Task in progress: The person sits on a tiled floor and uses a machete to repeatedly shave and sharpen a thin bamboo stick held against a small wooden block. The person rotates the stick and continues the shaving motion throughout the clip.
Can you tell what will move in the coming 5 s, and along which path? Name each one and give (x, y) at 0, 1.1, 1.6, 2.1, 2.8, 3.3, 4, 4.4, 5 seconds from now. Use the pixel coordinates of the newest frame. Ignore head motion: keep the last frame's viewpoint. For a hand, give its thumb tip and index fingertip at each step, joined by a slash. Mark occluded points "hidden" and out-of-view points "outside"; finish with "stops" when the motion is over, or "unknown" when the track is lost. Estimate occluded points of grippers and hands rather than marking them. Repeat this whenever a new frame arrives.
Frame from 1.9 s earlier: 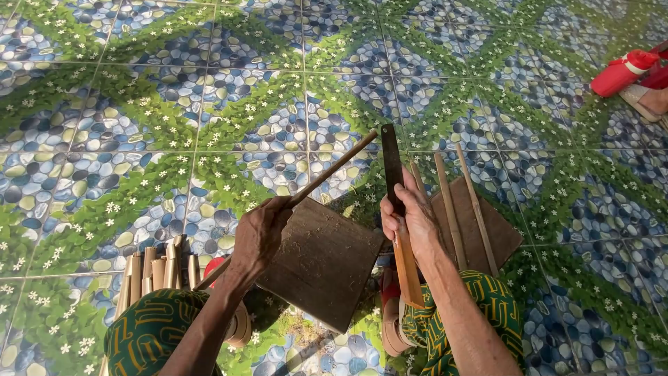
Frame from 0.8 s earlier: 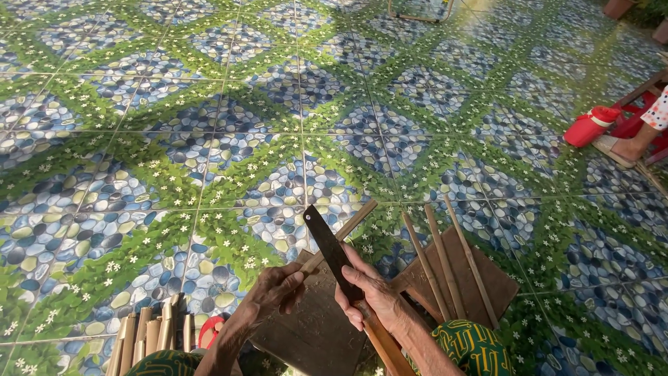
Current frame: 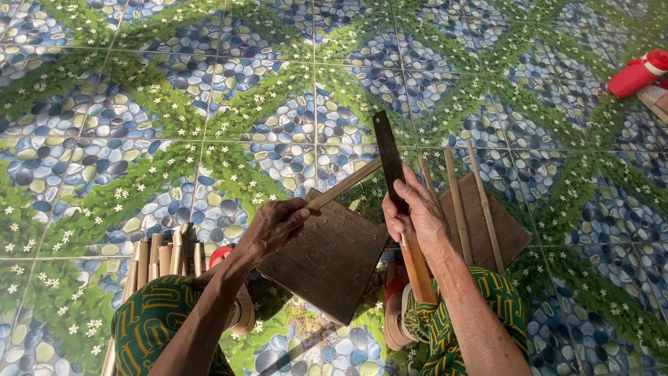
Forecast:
machete with wooden handle: (400, 201) (391, 206) (391, 204) (440, 197) (423, 195) (377, 221) (358, 230) (383, 217) (362, 225)
thin bamboo stick: (311, 207) (310, 208) (310, 209) (308, 207) (310, 206) (299, 202) (315, 210) (325, 208) (322, 202)
left hand: (310, 204)/(306, 225) (307, 207)/(318, 196) (307, 207)/(320, 198) (307, 206)/(318, 197) (309, 210)/(316, 198) (307, 205)/(311, 186) (321, 218)/(325, 195) (321, 219)/(323, 209) (313, 210)/(315, 210)
right hand: (398, 187)/(401, 161) (388, 192)/(385, 164) (390, 188)/(394, 153) (441, 180)/(449, 148) (422, 178)/(424, 149) (373, 204)/(372, 176) (359, 217)/(356, 194) (379, 201)/(379, 176) (351, 215)/(350, 190)

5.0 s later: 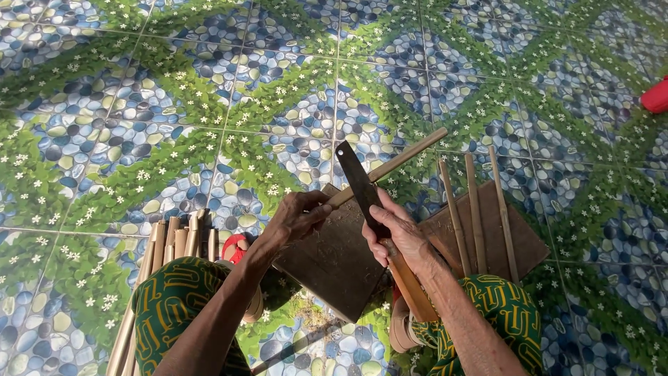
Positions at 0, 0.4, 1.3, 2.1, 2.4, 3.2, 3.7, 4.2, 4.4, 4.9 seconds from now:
machete with wooden handle: (379, 225) (377, 229) (400, 210) (366, 235) (400, 213) (384, 220) (380, 221) (380, 221) (408, 207) (399, 211)
thin bamboo stick: (340, 198) (338, 198) (339, 192) (261, 172) (306, 200) (339, 194) (342, 196) (336, 198) stops
left hand: (332, 206)/(332, 206) (329, 203)/(332, 208) (326, 202)/(330, 200) (315, 181)/(320, 176) (317, 182)/(345, 179) (331, 203)/(328, 205) (334, 202)/(331, 209) (332, 204)/(329, 209) (330, 206)/(328, 211) (327, 205)/(324, 211)
right hand: (370, 213)/(369, 188) (370, 215)/(369, 192) (395, 191)/(382, 184) (360, 218)/(350, 194) (397, 194)/(391, 169) (378, 205)/(377, 177) (377, 210)/(375, 181) (374, 207)/(370, 180) (402, 192)/(402, 165) (394, 197)/(392, 171)

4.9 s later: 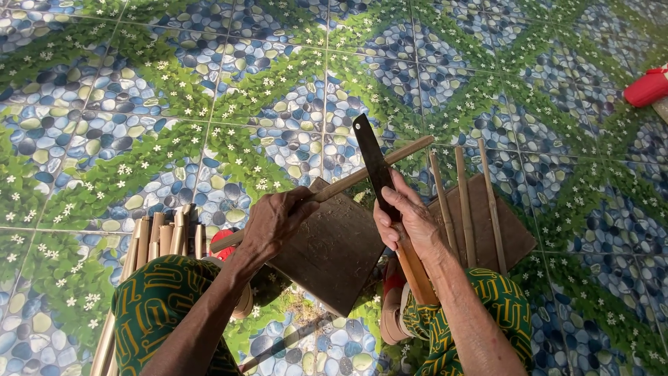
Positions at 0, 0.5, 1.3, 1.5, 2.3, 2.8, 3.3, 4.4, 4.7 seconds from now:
machete with wooden handle: (389, 205) (401, 198) (357, 223) (354, 224) (407, 194) (426, 192) (361, 218) (418, 195) (388, 206)
thin bamboo stick: (324, 193) (316, 193) (315, 182) (318, 187) (313, 190) (309, 183) (307, 190) (303, 190) (308, 185)
left hand: (316, 200)/(313, 205) (307, 200)/(306, 206) (308, 191)/(310, 184) (315, 198)/(314, 187) (304, 201)/(306, 191) (301, 198)/(297, 187) (303, 195)/(302, 199) (301, 194)/(299, 194) (303, 190)/(304, 185)
right hand: (384, 191)/(381, 164) (400, 185)/(398, 157) (356, 208)/(353, 178) (351, 211)/(347, 181) (407, 182)/(405, 153) (426, 176)/(423, 148) (359, 204)/(353, 179) (418, 177)/(419, 153) (386, 190)/(384, 165)

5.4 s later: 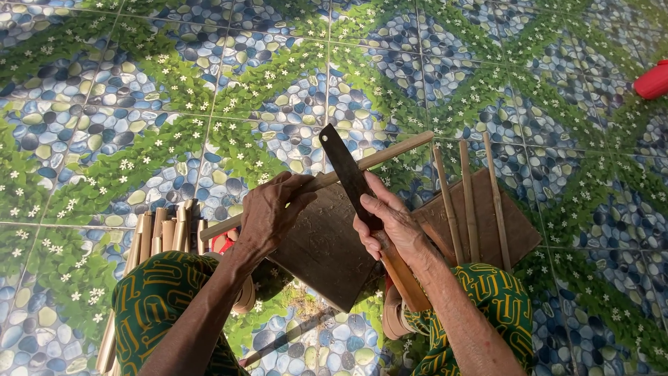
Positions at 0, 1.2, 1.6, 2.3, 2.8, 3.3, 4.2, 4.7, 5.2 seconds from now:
machete with wooden handle: (367, 212) (354, 223) (357, 219) (355, 221) (381, 205) (362, 218) (384, 204) (375, 209) (360, 219)
right hand: (366, 199)/(363, 172) (349, 206)/(346, 179) (353, 204)/(351, 177) (352, 206)/(350, 178) (379, 184)/(379, 160) (357, 203)/(356, 173) (382, 185)/(383, 160) (371, 191)/(369, 164) (357, 204)/(352, 177)

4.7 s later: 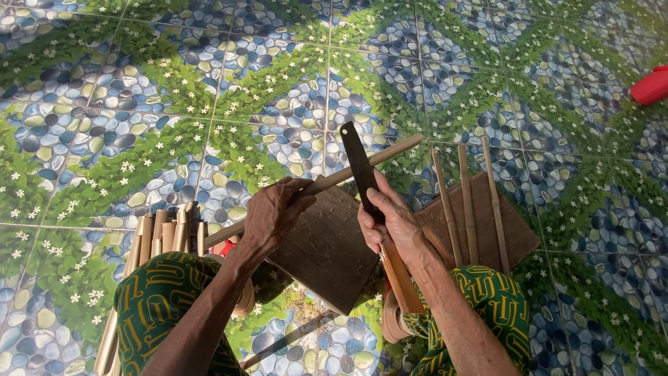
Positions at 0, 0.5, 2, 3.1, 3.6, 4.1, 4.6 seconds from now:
machete with wooden handle: (375, 211) (360, 221) (381, 207) (384, 206) (384, 208) (399, 200) (417, 193)
left hand: (315, 194)/(312, 184) (317, 195)/(313, 184) (313, 195)/(310, 185) (320, 198)/(317, 191) (322, 199)/(320, 192) stops
right hand: (371, 193)/(369, 167) (357, 206)/(353, 180) (377, 188)/(382, 168) (380, 190)/(380, 164) (378, 192)/(376, 165) (396, 184)/(397, 160) (416, 174)/(420, 155)

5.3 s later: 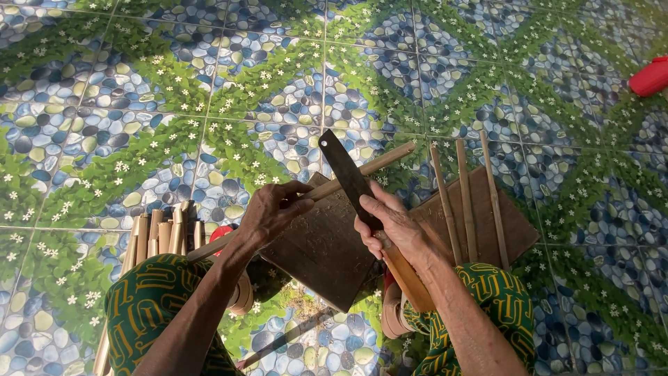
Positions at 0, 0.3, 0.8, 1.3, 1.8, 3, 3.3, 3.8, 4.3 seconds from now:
machete with wooden handle: (369, 215) (372, 214) (436, 188) (350, 224) (375, 205) (391, 197) (348, 230) (425, 187) (400, 193)
thin bamboo stick: (307, 198) (304, 198) (305, 195) (302, 191) (301, 192) (311, 192) (312, 192) (309, 194) (319, 193)
right hand: (364, 198)/(361, 177) (367, 195)/(356, 181) (439, 157)/(426, 177) (343, 207)/(341, 178) (369, 190)/(367, 163) (388, 182)/(389, 153) (343, 216)/(337, 184) (423, 168)/(423, 141) (397, 179)/(400, 152)

